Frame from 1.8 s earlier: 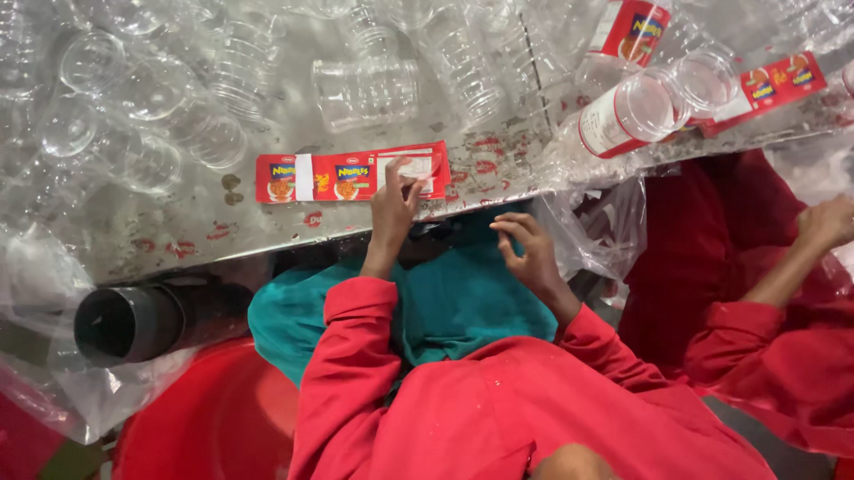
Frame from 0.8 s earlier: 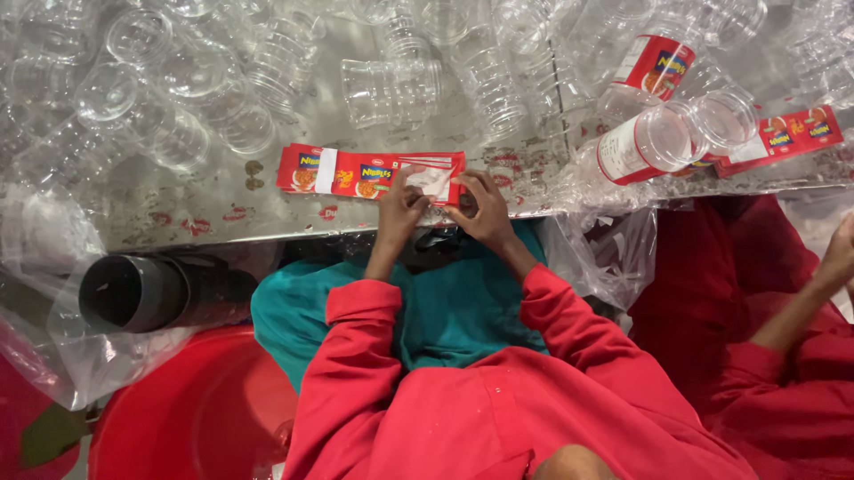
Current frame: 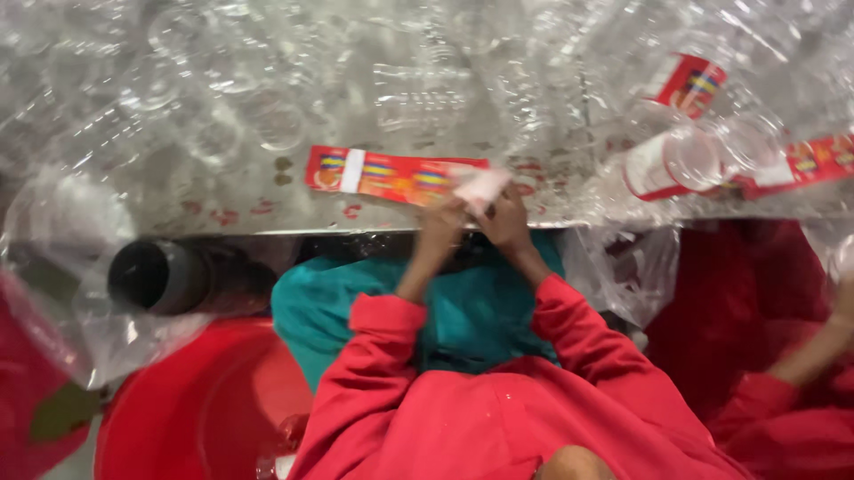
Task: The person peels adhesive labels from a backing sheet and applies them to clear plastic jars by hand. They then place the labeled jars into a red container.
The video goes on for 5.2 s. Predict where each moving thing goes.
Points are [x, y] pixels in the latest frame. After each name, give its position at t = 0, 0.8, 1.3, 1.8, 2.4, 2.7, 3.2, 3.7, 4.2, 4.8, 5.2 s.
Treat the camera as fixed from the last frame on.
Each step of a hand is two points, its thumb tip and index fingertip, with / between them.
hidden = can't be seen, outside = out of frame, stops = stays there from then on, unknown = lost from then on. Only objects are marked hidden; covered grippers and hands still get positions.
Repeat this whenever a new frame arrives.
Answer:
clear plastic jar: [420, 93] [420, 93] [420, 93] [420, 93] [420, 93] [420, 93] [420, 93] [420, 93] [490, 331] [499, 338] [503, 344]
red Nibbles label: [416, 181] [483, 292] [487, 262] [428, 248] [457, 289] [440, 283] [518, 344] [564, 264] [595, 281] [518, 342] [504, 348]
white backing paper strip: hidden hidden [554, 234] [520, 285] [518, 265] [518, 275] [612, 234] hidden hidden hidden hidden
left hand: [462, 208]/[466, 206] [488, 272]/[482, 268] [471, 255]/[472, 248] [340, 226]/[294, 217] [510, 281]/[505, 271] [506, 286]/[512, 283] [509, 320]/[520, 320] [501, 125]/[493, 76] [487, 339]/[464, 285] [467, 355]/[458, 350] [466, 351]/[452, 327]
right hand: [472, 203]/[476, 188] [496, 270]/[492, 260] [560, 224]/[557, 223] [501, 288]/[501, 276] [523, 276]/[522, 268] [517, 283]/[520, 276] [601, 248]/[609, 240] [576, 252]/[567, 253] [610, 286]/[607, 281] [524, 341]/[524, 336] [507, 341]/[505, 315]

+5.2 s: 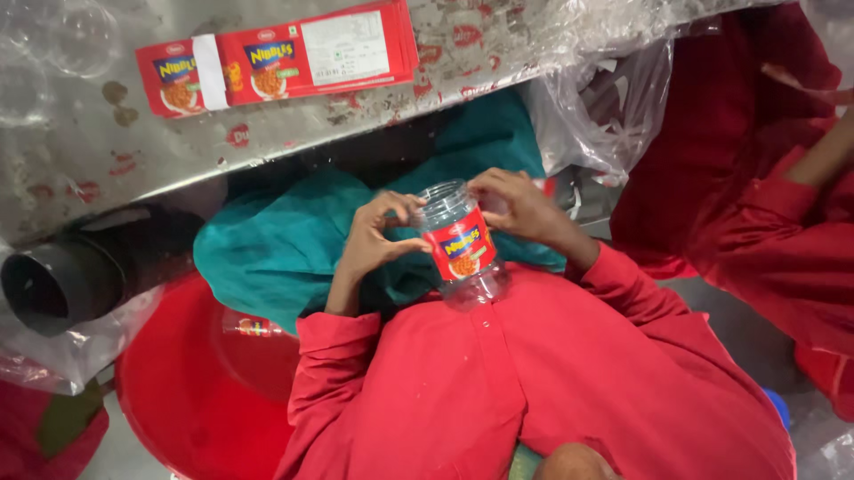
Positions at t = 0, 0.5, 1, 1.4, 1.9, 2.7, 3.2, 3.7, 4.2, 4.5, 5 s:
clear plastic jar: [460, 243] [433, 167] [421, 191] [615, 23] outside stops
red Nibbles label: [463, 245] [434, 165] [427, 189] [602, 45] outside stops
red Nibbles label: hidden hidden hidden [271, 46] [271, 46] [293, 60] [443, 113] [443, 166] [290, 182] [333, 187] [359, 190]
white backing paper strip: hidden hidden hidden hidden hidden hidden hidden [526, 90] [460, 167] [444, 156] [453, 153]
left hand: [429, 247]/[407, 223] [416, 195]/[404, 200] [415, 201]/[399, 207] [395, 100]/[384, 64] [378, 59]/[386, 27] [379, 74]/[378, 66] [458, 161]/[453, 157] [431, 139]/[432, 130] [179, 118]/[114, 109] [328, 180]/[278, 133] [325, 149]/[330, 136]
right hand: [478, 218]/[471, 189] [455, 211]/[456, 204] [455, 175]/[479, 158] [544, 92]/[623, 38] [605, 13]/outside [485, 135]/[484, 115] [465, 160]/[461, 149] [530, 68]/[523, 67] [454, 174]/[454, 169] [444, 161]/[442, 156] [397, 208]/[394, 178]

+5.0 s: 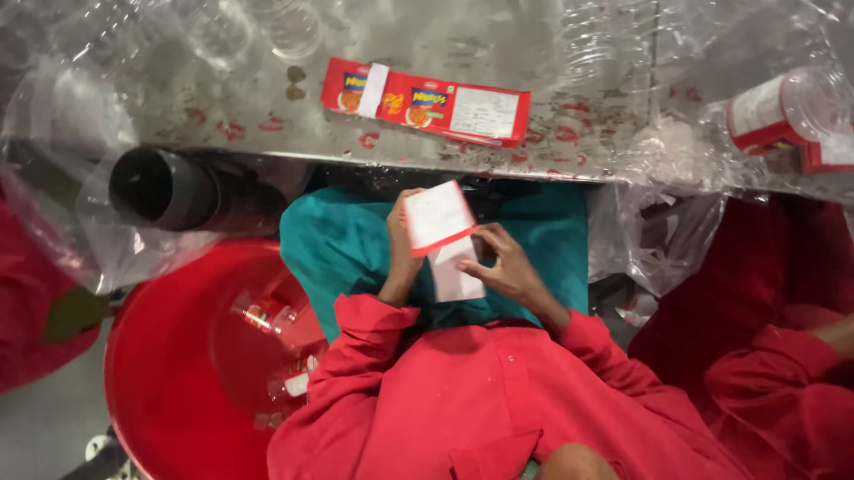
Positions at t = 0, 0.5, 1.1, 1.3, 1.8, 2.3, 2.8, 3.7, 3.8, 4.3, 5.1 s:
clear plastic jar: [587, 40] [587, 40] [587, 40] [587, 40] [587, 40] [587, 40] [587, 40] [556, 266] [552, 268] [561, 276] [560, 231]
red Nibbles label: [444, 237] [457, 225] [537, 256] [540, 256] [502, 226] [525, 224] [592, 222] [551, 311] [536, 303] [530, 301] [531, 240]
white backing paper strip: [520, 239] [530, 239] [551, 235] [553, 235] [535, 238] hidden hidden hidden hidden hidden hidden
left hand: [420, 199]/[426, 191] [451, 218]/[437, 179] [515, 253]/[515, 248] [511, 245]/[512, 245] [518, 252]/[528, 246] [510, 241]/[513, 240] [607, 145]/[620, 153] [493, 301]/[478, 293] [488, 302]/[476, 291] [485, 297]/[471, 287] [494, 245]/[494, 243]
right hand: [462, 264]/[468, 240] [519, 262]/[531, 242] [543, 255]/[547, 249] [542, 252]/[548, 246] [524, 255]/[532, 239] [684, 212]/[693, 211] [584, 239]/[583, 216] [553, 307]/[552, 300] [536, 307]/[536, 301] [537, 292]/[537, 287] [511, 284]/[519, 279]

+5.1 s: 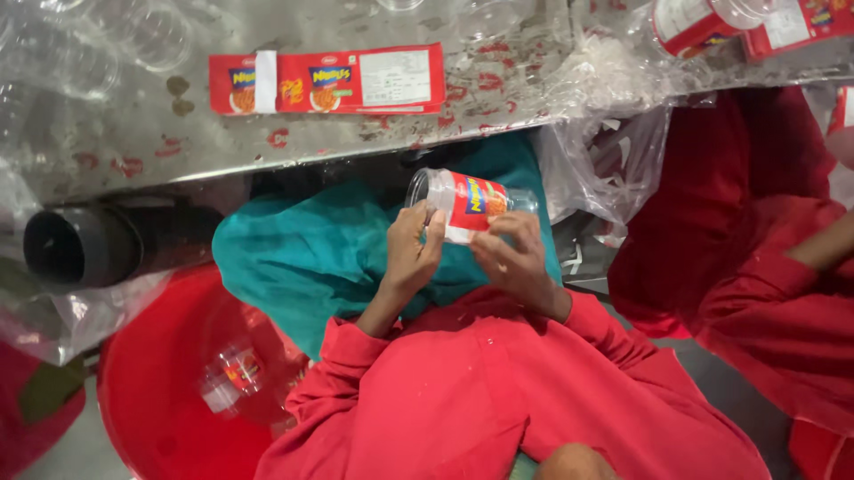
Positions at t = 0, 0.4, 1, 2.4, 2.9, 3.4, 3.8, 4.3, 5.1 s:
clear plastic jar: [472, 207] [467, 215] outside outside stops
red Nibbles label: [470, 207] [473, 218] [651, 17] outside stops
red Nibbles label: hidden [334, 73] [334, 73] [424, 107] [503, 185] [369, 160] [429, 195] [456, 204] [544, 168]
white backing paper strip: hidden hidden hidden hidden [548, 162] [531, 173] [517, 181] [501, 190] hidden
left hand: [441, 216]/[441, 212] [458, 218]/[441, 215] [419, 115]/[410, 23] [502, 153]/[504, 142] [472, 186]/[475, 177] [281, 151]/[234, 134] [485, 196]/[483, 189] [490, 204]/[497, 197] [566, 67]/[580, 41]
right hand: [470, 251]/[475, 245] [487, 236]/[506, 192] [605, 49]/[706, 14] [521, 173]/[528, 153] [565, 154]/[561, 157] [472, 224]/[470, 209] [509, 201]/[505, 189] [505, 198]/[510, 192] [549, 180]/[547, 158]

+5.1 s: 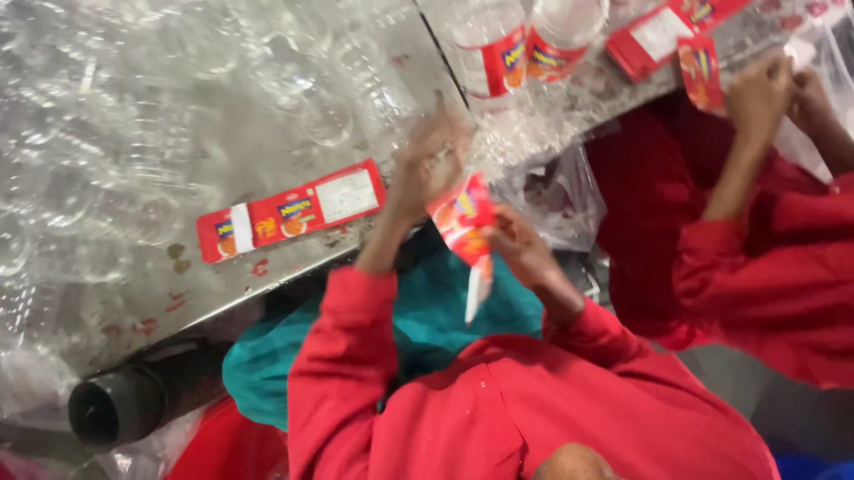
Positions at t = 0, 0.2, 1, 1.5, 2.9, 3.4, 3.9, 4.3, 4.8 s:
clear plastic jar: [380, 87] [380, 87] [419, 325] [423, 326] [377, 187] [381, 103] stops
red Nibbles label: [468, 237] [518, 234] [485, 331] [449, 322] [398, 188] [390, 118] stops
red Nibbles label: hidden hidden hidden hidden hidden [273, 222] [276, 224] [275, 220] [318, 209]
left hand: [452, 158]/[452, 138] [396, 59]/[342, 22] [410, 325]/[397, 319] [413, 339]/[395, 338] [375, 194]/[369, 192] [376, 184]/[358, 143] [356, 207]/[357, 188] [368, 218]/[364, 182] [386, 206]/[382, 201]
right hand: [475, 247]/[468, 228] [533, 214]/[527, 211] [477, 316]/[475, 311] [456, 296]/[456, 289] [462, 252]/[472, 235] [468, 261]/[464, 248] [455, 272]/[451, 262] [452, 273]/[447, 263] [459, 258]/[455, 246]

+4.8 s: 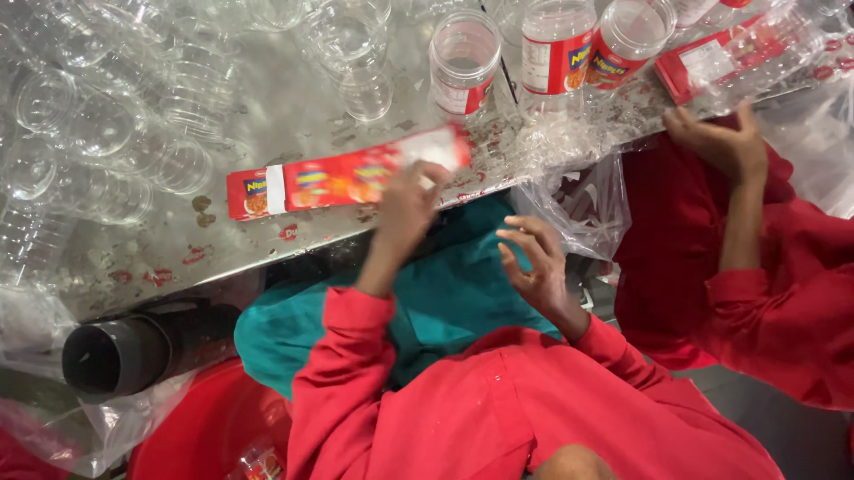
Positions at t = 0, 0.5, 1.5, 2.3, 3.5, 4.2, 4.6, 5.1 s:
clear plastic jar: [363, 83] [363, 83] [363, 83] [363, 83] [363, 83] [363, 83] [363, 83] [375, 150]
red Nibbles label: [380, 169] [405, 230] [407, 317] [431, 284] [414, 294] [440, 296] [472, 232] [541, 238]
red Nibbles label: [394, 160] [475, 167] [359, 147] stops
white backing paper strip: hidden hidden hidden [483, 226] [466, 262] hidden hidden hidden
left hand: [437, 182]/[434, 175] [357, 245]/[360, 244] [420, 287]/[417, 281] [416, 276]/[416, 268] [462, 278]/[459, 273] [445, 273]/[454, 278] [443, 130]/[433, 100] [396, 144]/[342, 91]
right hand: [502, 244]/[502, 231] [453, 215]/[456, 176] [365, 208]/[359, 192] [491, 214]/[491, 211] [470, 278]/[470, 266] [582, 201]/[583, 192] [498, 237]/[490, 226] [566, 226]/[564, 223]

